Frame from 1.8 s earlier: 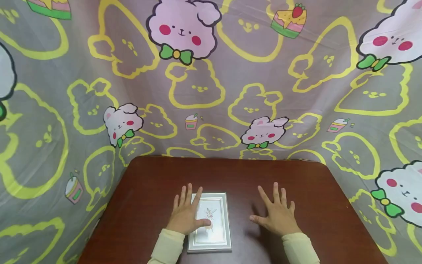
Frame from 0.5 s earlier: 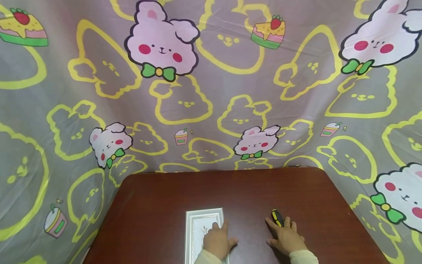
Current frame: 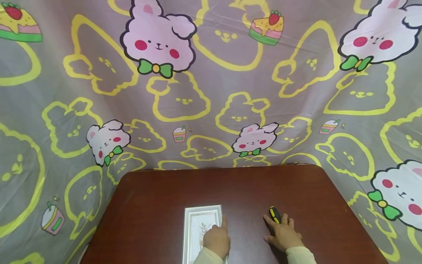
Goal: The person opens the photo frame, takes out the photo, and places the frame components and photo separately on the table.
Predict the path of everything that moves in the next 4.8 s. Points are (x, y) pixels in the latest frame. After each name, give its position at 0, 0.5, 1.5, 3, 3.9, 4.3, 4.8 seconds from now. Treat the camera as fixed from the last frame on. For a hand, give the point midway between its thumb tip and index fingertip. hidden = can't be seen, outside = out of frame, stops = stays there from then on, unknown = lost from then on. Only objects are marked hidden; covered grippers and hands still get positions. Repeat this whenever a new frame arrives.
white photo frame: (204, 235) (200, 228) (202, 218) (206, 224) (212, 224) stops
left hand: (227, 228) (218, 214) (195, 202) (188, 221) (195, 216) (198, 227) (197, 227)
right hand: (265, 227) (265, 227) (265, 227) (265, 228) (265, 227) (264, 227) (268, 212)

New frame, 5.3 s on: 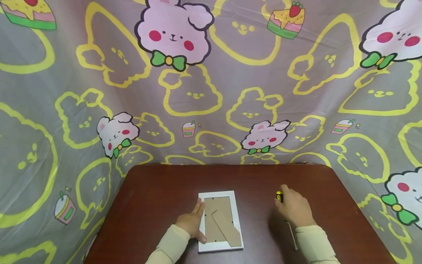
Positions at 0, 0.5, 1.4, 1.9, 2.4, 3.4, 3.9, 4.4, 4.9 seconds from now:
black and yellow screwdriver: (286, 211) (250, 200) (233, 208) (232, 209) (232, 208) (217, 205) (213, 206) (209, 208) (229, 202)
right hand: (279, 197) (259, 195) (244, 207) (244, 209) (242, 208) (223, 202) (209, 201) (216, 202) (233, 197)

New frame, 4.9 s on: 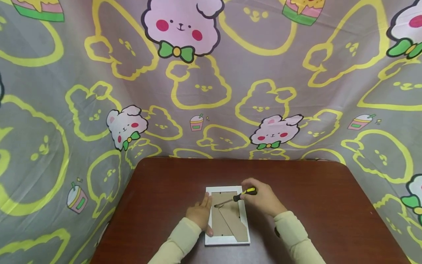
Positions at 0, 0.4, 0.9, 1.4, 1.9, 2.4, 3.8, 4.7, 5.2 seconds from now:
black and yellow screwdriver: (237, 198) (234, 202) (228, 202) (223, 200) (219, 206) (217, 213) (218, 212) (229, 220) (224, 215)
right hand: (241, 194) (235, 185) (225, 183) (217, 183) (211, 192) (211, 213) (213, 210) (223, 231) (220, 228)

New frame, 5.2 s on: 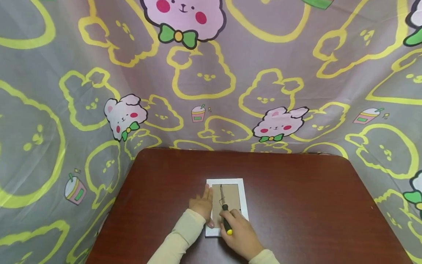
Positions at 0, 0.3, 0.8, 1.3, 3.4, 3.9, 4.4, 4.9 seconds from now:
black and yellow screwdriver: (226, 208) (224, 208) (226, 199) (225, 177) (219, 204) (216, 203) (217, 202) (238, 191)
right hand: (221, 222) (220, 223) (224, 207) (222, 182) (198, 202) (195, 200) (205, 201) (228, 191)

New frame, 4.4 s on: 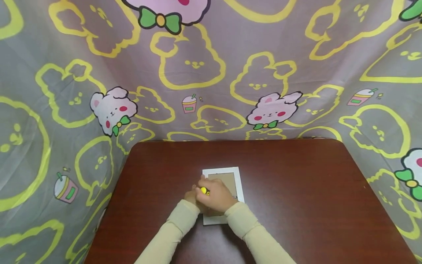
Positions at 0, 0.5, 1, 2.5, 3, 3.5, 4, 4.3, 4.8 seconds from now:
black and yellow screwdriver: (211, 194) (232, 182) (239, 182) (285, 173) (296, 193) stops
right hand: (199, 193) (223, 182) (231, 181) (282, 172) (249, 198) (238, 209) (242, 201) (244, 199) (242, 197)

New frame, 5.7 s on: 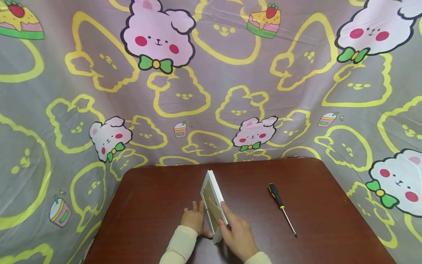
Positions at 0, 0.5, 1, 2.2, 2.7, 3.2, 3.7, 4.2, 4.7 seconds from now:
white photo frame: (213, 206) (214, 204) (215, 201) (212, 202) (213, 203) (212, 205) (211, 208) (208, 211) (206, 213)
left hand: (206, 219) (211, 218) (215, 216) (204, 181) (207, 184) (202, 186) (198, 188) (194, 192) (189, 198)
right hand: (221, 213) (220, 213) (217, 214) (210, 218) (209, 221) (206, 224) (223, 216) (220, 221) (222, 221)

